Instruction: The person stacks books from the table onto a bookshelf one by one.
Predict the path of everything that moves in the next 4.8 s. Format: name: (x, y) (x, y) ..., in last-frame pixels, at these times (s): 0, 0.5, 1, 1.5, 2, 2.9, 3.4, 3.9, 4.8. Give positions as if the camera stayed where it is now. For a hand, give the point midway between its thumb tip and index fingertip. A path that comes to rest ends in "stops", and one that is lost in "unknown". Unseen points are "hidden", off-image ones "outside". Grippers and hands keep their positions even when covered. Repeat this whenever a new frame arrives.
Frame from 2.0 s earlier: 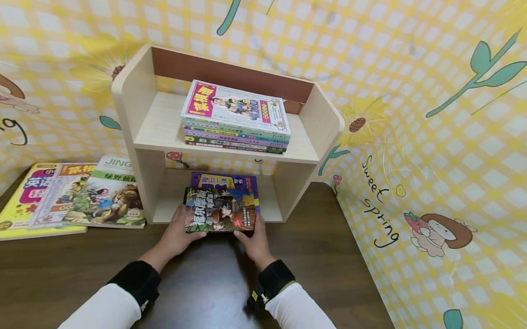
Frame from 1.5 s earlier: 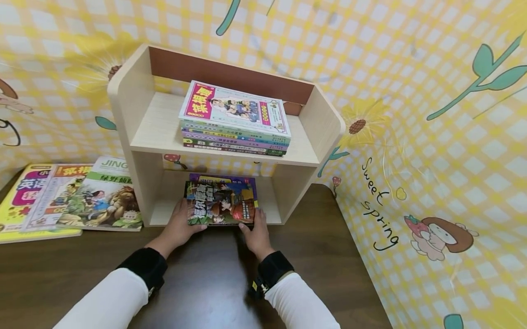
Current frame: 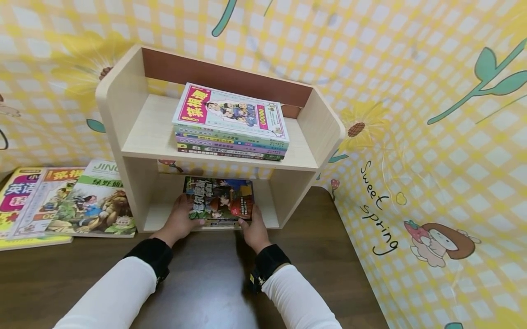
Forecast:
green and white book with lion cover: (95, 201) (95, 201) (95, 201) (95, 201) (95, 201) (97, 204) (84, 215) (69, 227) (77, 269)
left hand: (188, 206) (188, 209) (162, 232) (80, 221) (66, 216) (68, 217) unknown
right hand: (241, 210) (240, 210) (244, 231) (233, 261) (229, 283) (234, 288) (234, 287) (230, 287) (223, 283)

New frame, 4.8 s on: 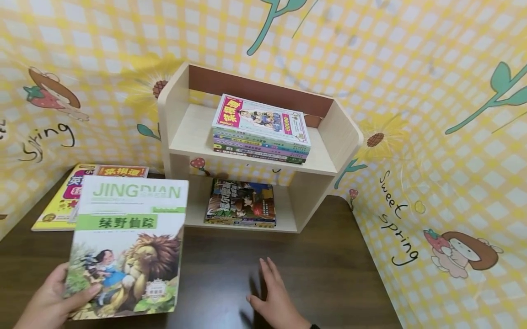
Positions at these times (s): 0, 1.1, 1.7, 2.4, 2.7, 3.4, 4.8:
green and white book with lion cover: (128, 245) (225, 236) (231, 237) (231, 256) (234, 267) (236, 266) (236, 231)
left hand: (90, 269) (194, 257) (203, 261) (182, 226) (186, 237) (190, 250) (188, 239)
right hand: (245, 275) (246, 251) (255, 244) (261, 253) (264, 257) (265, 248) (283, 222)

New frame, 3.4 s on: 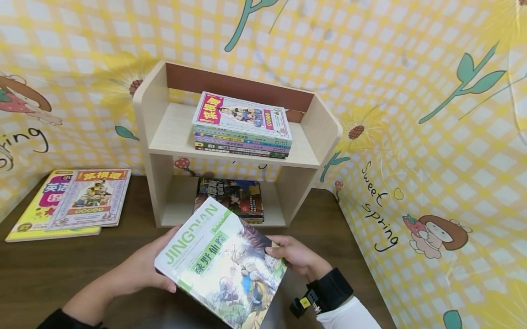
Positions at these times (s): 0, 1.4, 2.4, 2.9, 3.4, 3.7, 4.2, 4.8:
green and white book with lion cover: (222, 263) (221, 229) (221, 227) (226, 219) (239, 183) (242, 156) (242, 134) (241, 120)
left hand: (175, 251) (173, 240) (173, 240) (173, 241) (182, 200) (187, 167) (192, 135) (201, 122)
right hand: (252, 244) (269, 217) (257, 239) (276, 239) (288, 205) (291, 177) (286, 149) (278, 135)

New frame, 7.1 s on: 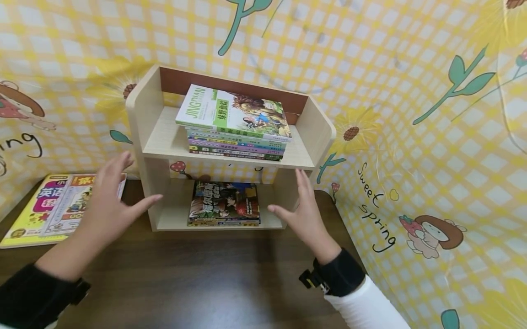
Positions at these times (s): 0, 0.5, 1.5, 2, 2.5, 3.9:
lavender book with red title banner: (80, 202) (80, 202) hidden hidden (88, 200) (157, 231)
left hand: (140, 172) (65, 207) unknown
right hand: (276, 186) (247, 238) (224, 284) (221, 282) (201, 259) (187, 248)

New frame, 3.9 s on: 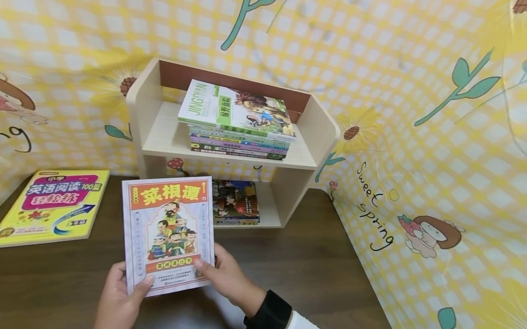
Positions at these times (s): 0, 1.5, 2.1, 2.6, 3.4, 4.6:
lavender book with red title banner: (169, 236) (225, 265) (227, 267) (225, 266) (219, 229) (217, 224)
left hand: (141, 266) (178, 235) (184, 252) (181, 252) (175, 235) (178, 231)
right hand: (189, 248) (245, 263) (248, 256) (246, 248) (257, 215) (241, 230)

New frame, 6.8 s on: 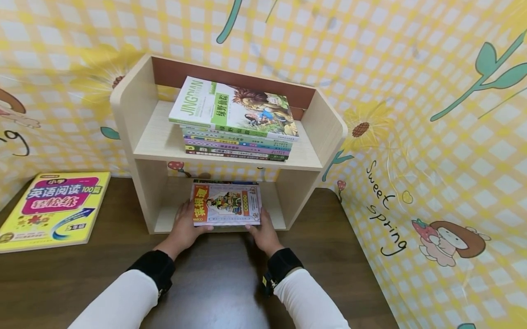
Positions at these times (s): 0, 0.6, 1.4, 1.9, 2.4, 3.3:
left hand: (198, 210) (199, 207) (202, 205) (183, 218) (119, 241) (28, 230)
right hand: (244, 213) (245, 210) (244, 207) (248, 217) (237, 242) (224, 282)

